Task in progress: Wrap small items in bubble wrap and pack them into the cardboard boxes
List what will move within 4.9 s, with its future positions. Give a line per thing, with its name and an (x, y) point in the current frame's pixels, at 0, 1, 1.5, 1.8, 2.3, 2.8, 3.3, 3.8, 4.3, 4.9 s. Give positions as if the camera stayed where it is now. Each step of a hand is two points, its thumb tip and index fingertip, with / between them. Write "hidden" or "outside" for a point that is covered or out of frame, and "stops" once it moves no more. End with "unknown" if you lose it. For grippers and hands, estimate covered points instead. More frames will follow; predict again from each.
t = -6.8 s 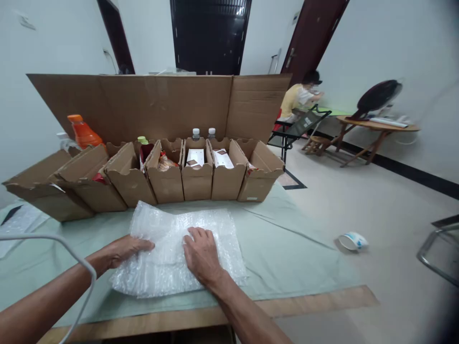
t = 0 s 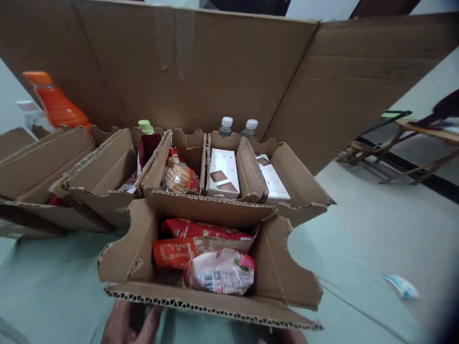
cardboard box of red snack packets: hidden (234, 253) (213, 253) stops

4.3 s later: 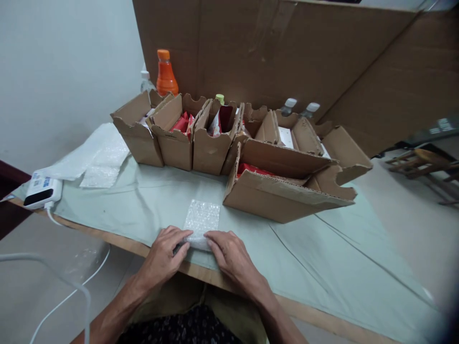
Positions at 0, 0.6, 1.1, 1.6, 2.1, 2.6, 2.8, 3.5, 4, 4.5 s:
cardboard box of red snack packets: (285, 184) (285, 184) (285, 184) (285, 184) (285, 184) (285, 199) (285, 198) (271, 189) (233, 206) (244, 231)
small bubble wrap strip: (201, 226) (202, 233) (206, 224) (229, 259) (392, 203) (256, 186) (253, 185) (230, 201) (209, 216) (209, 216)
left hand: (187, 242)/(195, 233) (188, 244)/(195, 232) (188, 230)/(185, 216) (217, 257)/(225, 254) (249, 192)/(258, 181) (240, 207)/(251, 203) (241, 205)/(251, 198) (255, 198)/(245, 180) (204, 239)/(193, 221) (211, 260)/(196, 234)
right hand: (211, 239)/(203, 235) (210, 244)/(203, 239) (215, 234)/(209, 225) (227, 277)/(227, 237) (398, 214)/(397, 202) (262, 182)/(257, 184) (258, 180)/(260, 188) (313, 214)/(307, 206) (281, 253)/(275, 249) (297, 270)/(291, 257)

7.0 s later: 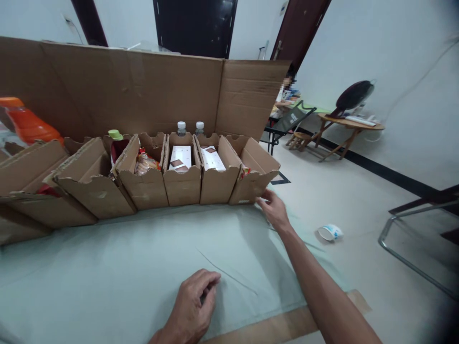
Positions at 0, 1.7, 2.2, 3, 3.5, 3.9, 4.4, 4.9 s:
cardboard box of red snack packets: (255, 174) (243, 169) stops
cardboard box with white carton: (218, 172) (166, 208) (176, 202) (181, 194) stops
long bubble wrap strip: hidden hidden hidden outside outside outside outside (41, 312)
left hand: (212, 288)/(222, 284) (131, 241)/(120, 220) (133, 247)/(124, 222) (48, 317)/(56, 286) (34, 316)/(36, 289) outside (51, 274)/(66, 244) outside/(34, 329)
right hand: (254, 196)/(255, 190) (197, 234)/(198, 215) (195, 240)/(200, 220) outside outside outside outside outside

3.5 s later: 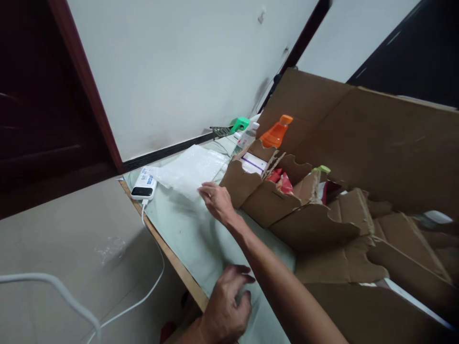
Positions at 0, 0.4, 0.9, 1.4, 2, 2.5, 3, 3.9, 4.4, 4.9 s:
long bubble wrap strip: (197, 193) (215, 220) outside outside (291, 326) (293, 325) (291, 328) outside outside outside
left hand: (245, 298)/(258, 283) (198, 237)/(218, 239) (285, 294)/(277, 261) outside/(260, 324) outside/(271, 328) outside/(262, 327) outside/(273, 334) outside outside/(267, 315) outside
right hand: (200, 192)/(196, 194) (232, 242)/(220, 242) outside outside outside outside outside outside outside outside

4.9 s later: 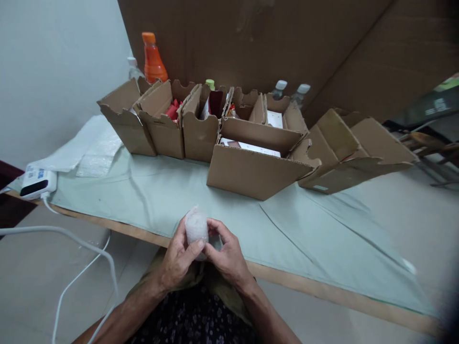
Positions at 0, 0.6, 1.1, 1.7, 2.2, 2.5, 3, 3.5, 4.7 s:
cardboard box with white carton: (258, 161) (258, 161) (258, 161) (258, 161) (258, 161) (258, 161) (255, 164) (247, 174) (337, 227)
long bubble wrap strip: (196, 230) (198, 244) (228, 243) (309, 150) (296, 162) stops
left hand: (201, 238)/(197, 212) (205, 249)/(210, 242) (219, 259)/(231, 247) (224, 213)/(229, 208) (225, 213)/(229, 209) (223, 213)/(227, 210) (231, 179)/(221, 163) (208, 206)/(196, 178) (242, 221)/(244, 202)
right hand: (203, 240)/(202, 224) (212, 247)/(213, 222) (239, 246)/(239, 232) (318, 139)/(321, 128) (301, 161)/(295, 160) (301, 159)/(296, 156) (280, 193)/(285, 178) (276, 215)/(279, 200) (335, 266)/(414, 264)

